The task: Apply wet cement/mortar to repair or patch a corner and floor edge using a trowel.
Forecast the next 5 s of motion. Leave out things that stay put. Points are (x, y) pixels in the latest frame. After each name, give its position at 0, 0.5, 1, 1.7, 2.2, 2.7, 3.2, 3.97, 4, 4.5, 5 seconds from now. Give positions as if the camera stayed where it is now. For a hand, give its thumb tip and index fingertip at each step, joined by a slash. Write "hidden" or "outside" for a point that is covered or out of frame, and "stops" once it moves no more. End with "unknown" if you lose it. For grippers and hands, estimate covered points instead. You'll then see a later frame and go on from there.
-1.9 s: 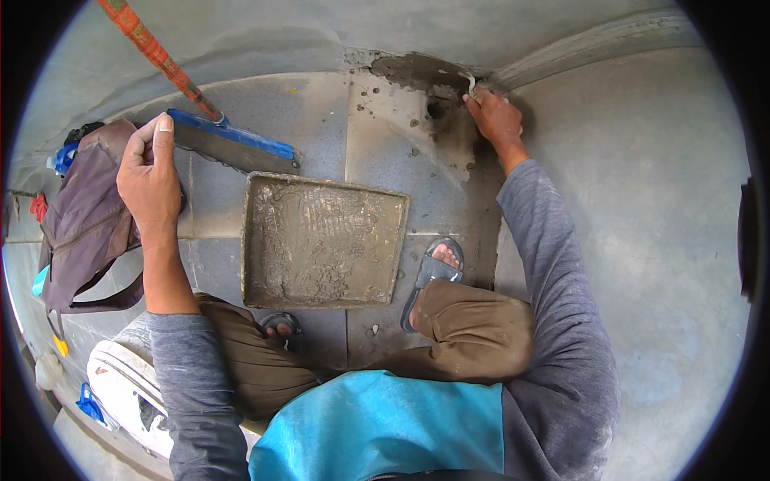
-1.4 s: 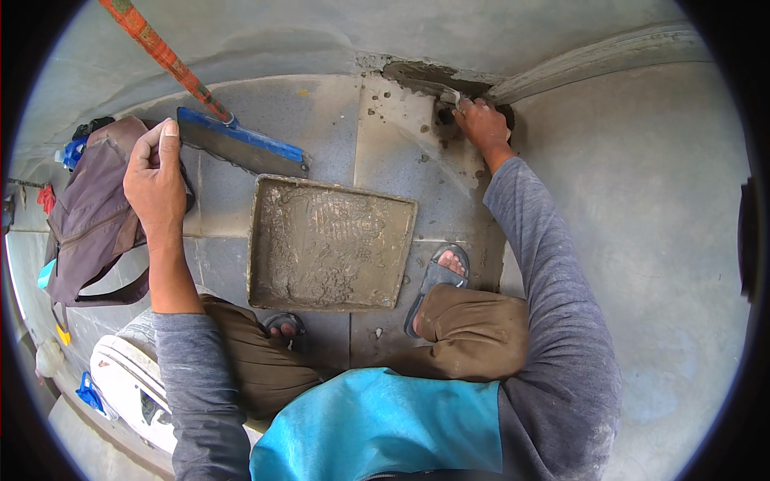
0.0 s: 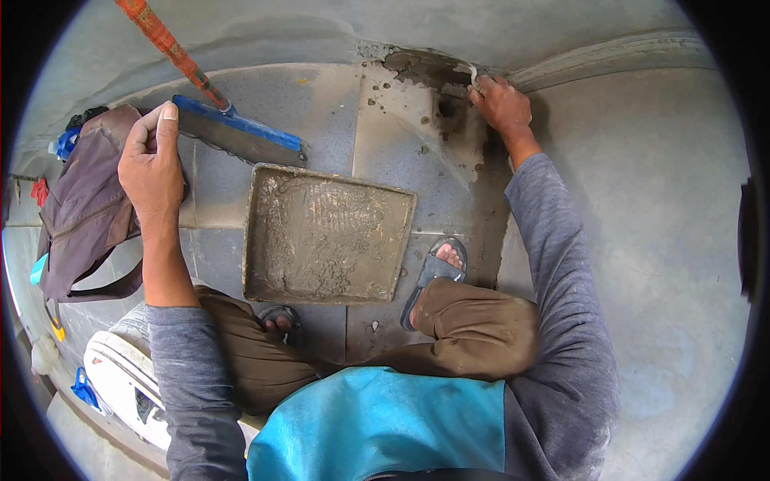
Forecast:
pointed metal trowel with wooden handle: (466, 72) (468, 76) (457, 82) (439, 78) (454, 90) (449, 87) (447, 83) (449, 77) (449, 75) (439, 75) (456, 85)
left hand: (170, 108)/(168, 107) (174, 108)/(172, 106) (175, 108)/(173, 107) (177, 112)/(177, 112) (179, 111)/(181, 113) (170, 116)/(172, 119) (175, 114)/(175, 116) (176, 113)/(174, 112) (173, 114)/(171, 114) (189, 110)/(185, 111) (183, 105)/(181, 104)
right hand: (474, 91)/(482, 86) (474, 95)/(483, 91) (466, 97)/(475, 93) (444, 98)/(454, 94) (462, 110)/(469, 106) (457, 104)/(466, 101) (457, 102)/(465, 98) (458, 94)/(468, 92) (460, 93)/(471, 91) (444, 93)/(456, 91) (464, 107)/(474, 106)

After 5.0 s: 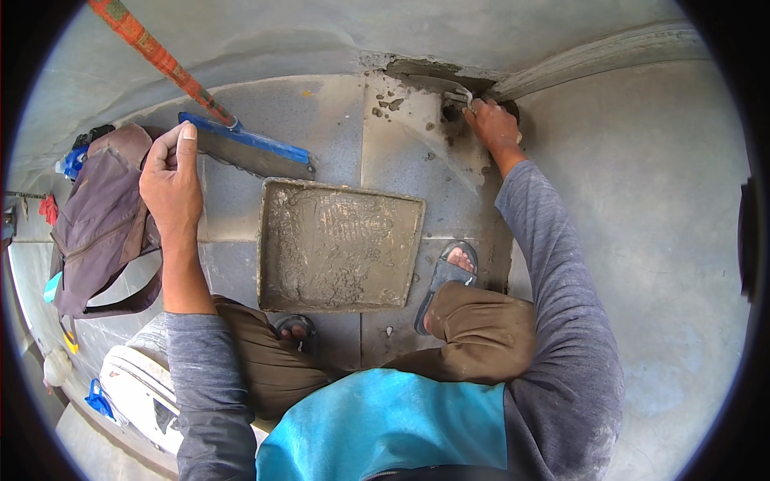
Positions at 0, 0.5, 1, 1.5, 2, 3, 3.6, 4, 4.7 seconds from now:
pointed metal trowel with wooden handle: (457, 89) (451, 85) (452, 87) (449, 86) (421, 79) (443, 75) (439, 83) (465, 92) (443, 81)
right hand: (467, 111)/(476, 109) (458, 108)/(469, 107) (461, 107)/(471, 108) (461, 110)/(471, 109) (432, 94)/(441, 89) (451, 95)/(463, 92) (444, 98)/(456, 94) (470, 105)/(480, 102) (454, 101)/(466, 98)

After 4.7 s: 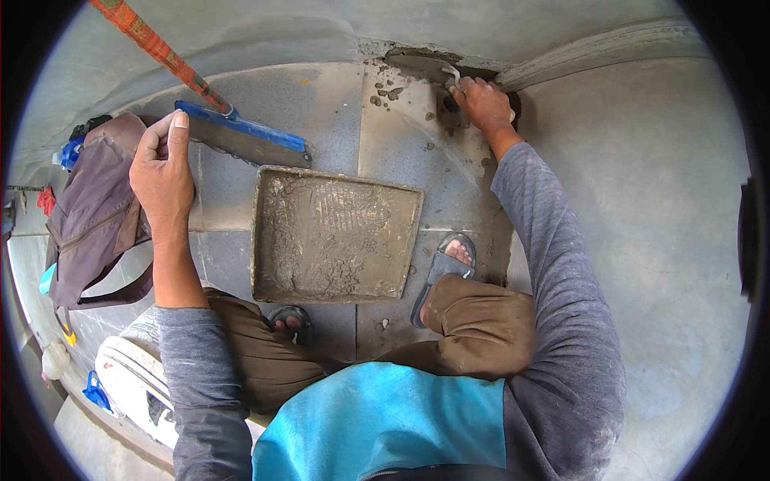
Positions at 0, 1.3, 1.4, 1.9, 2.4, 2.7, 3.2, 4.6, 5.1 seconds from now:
pointed metal trowel with wooden handle: (445, 71) (450, 75) (446, 75) (443, 76) (441, 65) (469, 89) (492, 73) (409, 70) (381, 229)
left hand: (181, 117)/(180, 118) (177, 116)/(175, 118) (181, 116)/(180, 117) (180, 115)/(178, 117) (184, 118)/(181, 116) (184, 114)/(183, 115) (184, 114)/(182, 114) (175, 120)/(173, 120) (281, 116)/(261, 110)
right hand: (456, 91)/(467, 89) (460, 95)/(469, 93) (458, 95)/(467, 93) (457, 96)/(466, 93) (448, 83)/(460, 79) (474, 103)/(485, 100) (497, 86)/(511, 86) (420, 93)/(431, 87) (408, 245)/(414, 231)

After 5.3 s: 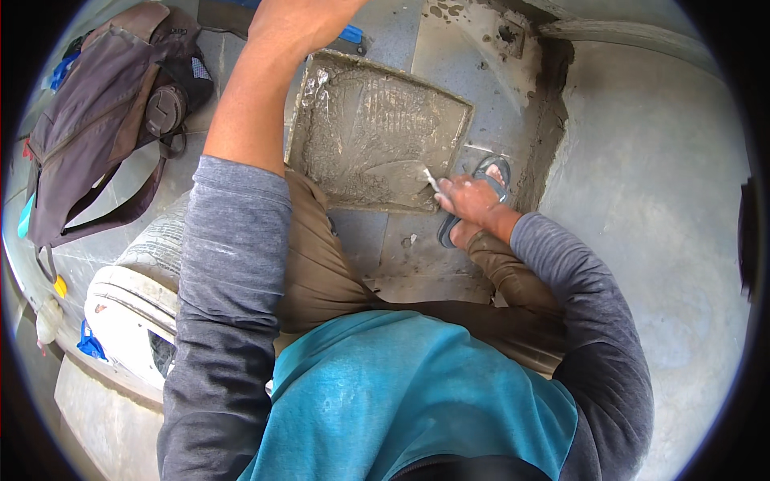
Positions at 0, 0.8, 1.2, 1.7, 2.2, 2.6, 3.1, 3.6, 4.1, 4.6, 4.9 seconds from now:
pointed metal trowel with wooden handle: (420, 179) (428, 153) outside outside (494, 3) (530, 3) outside outside (509, 9) outside (494, 13)
right hand: (440, 198)/(445, 187) (474, 161)/(471, 163) (523, 1)/(525, 3) (494, 7)/(505, 5) (501, 27)/(512, 21) (536, 24)/(546, 22) (496, 20)/(505, 18) (500, 13)/(511, 12) (516, 31)/(525, 29) (481, 20)/(489, 16) (499, 31)/(506, 26)

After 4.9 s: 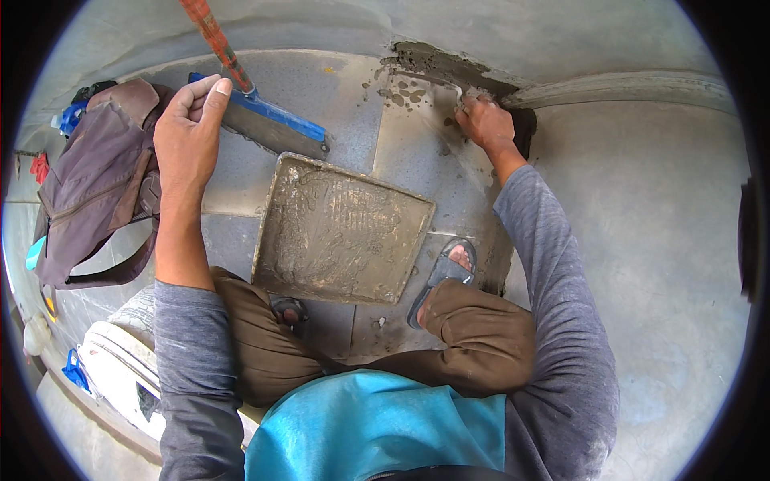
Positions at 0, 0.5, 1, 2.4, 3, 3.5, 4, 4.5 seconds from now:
pointed metal trowel with wooden handle: (455, 93) (445, 69) (459, 77) (414, 157) (322, 248) (348, 243) (463, 101) (506, 112)
left hand: (226, 82)/(216, 81) (228, 88)/(218, 85) (233, 86)/(222, 83) (242, 74)/(230, 74) (269, 77)/(260, 79) (242, 73)/(231, 71) (274, 58)/(265, 50) (295, 46)/(288, 37)
right hand: (459, 111)/(468, 104) (455, 92)/(465, 90) (466, 102)/(476, 98) (446, 172)/(448, 161) (345, 259)/(355, 253) (380, 249)/(380, 237) (485, 105)/(483, 119) (517, 149)/(527, 136)

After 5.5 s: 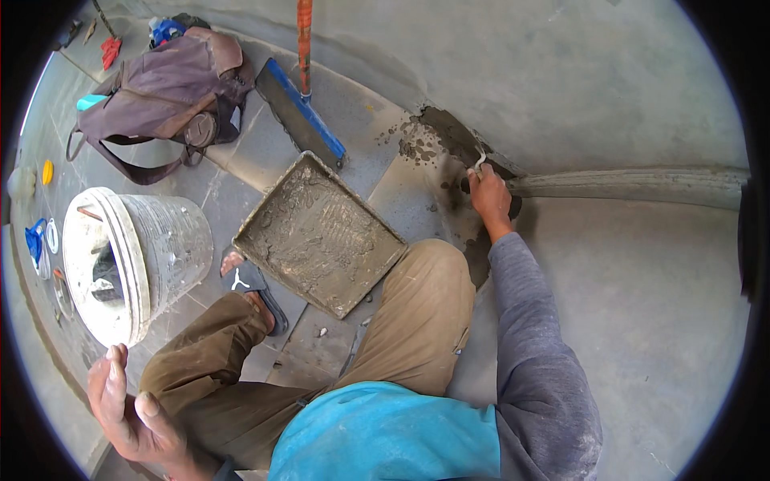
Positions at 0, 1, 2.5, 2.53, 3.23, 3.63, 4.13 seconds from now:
pointed metal trowel with wooden handle: (475, 155) (483, 147) (491, 170) (488, 167) (344, 200) (314, 229) (312, 243)
left hand: (144, 391)/(114, 353) (209, 336)/(174, 297) (153, 350)/(119, 304) (149, 339)/(116, 291) (169, 283)/(134, 226) (163, 277)/(123, 227) (164, 305)/(123, 249)
right hand: (471, 175)/(480, 173) (481, 168)/(491, 168) (489, 183)/(501, 184) (492, 185)/(504, 185) (351, 229)/(359, 221) (331, 249)/(336, 242) (334, 254)/(335, 240)

